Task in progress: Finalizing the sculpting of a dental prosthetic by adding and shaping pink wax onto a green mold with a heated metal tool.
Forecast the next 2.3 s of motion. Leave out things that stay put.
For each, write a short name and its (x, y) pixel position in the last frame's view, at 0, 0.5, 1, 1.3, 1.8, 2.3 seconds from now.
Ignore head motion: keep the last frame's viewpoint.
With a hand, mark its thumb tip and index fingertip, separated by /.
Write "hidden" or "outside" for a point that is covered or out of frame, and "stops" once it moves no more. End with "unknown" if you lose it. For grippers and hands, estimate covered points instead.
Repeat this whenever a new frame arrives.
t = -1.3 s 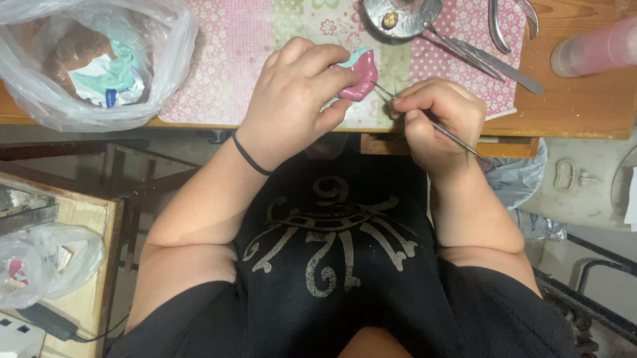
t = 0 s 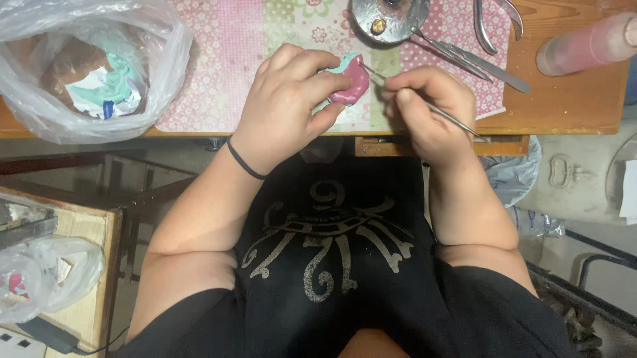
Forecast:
green dental mold with pink wax: (348, 80) (350, 80) (341, 83) (302, 103) (135, 57) (138, 45)
thin metal wax sculpting tool: (426, 103) (452, 67) (481, 27) (499, 2) stops
left hand: (347, 99)/(347, 84) (343, 101)/(349, 84) (344, 103)/(345, 85) (311, 113)/(309, 103) (158, 68)/(140, 59) (242, 100)/(229, 83)
right hand: (400, 88)/(389, 87) (529, 25)/(524, 13) (484, 5)/(482, 0) unknown

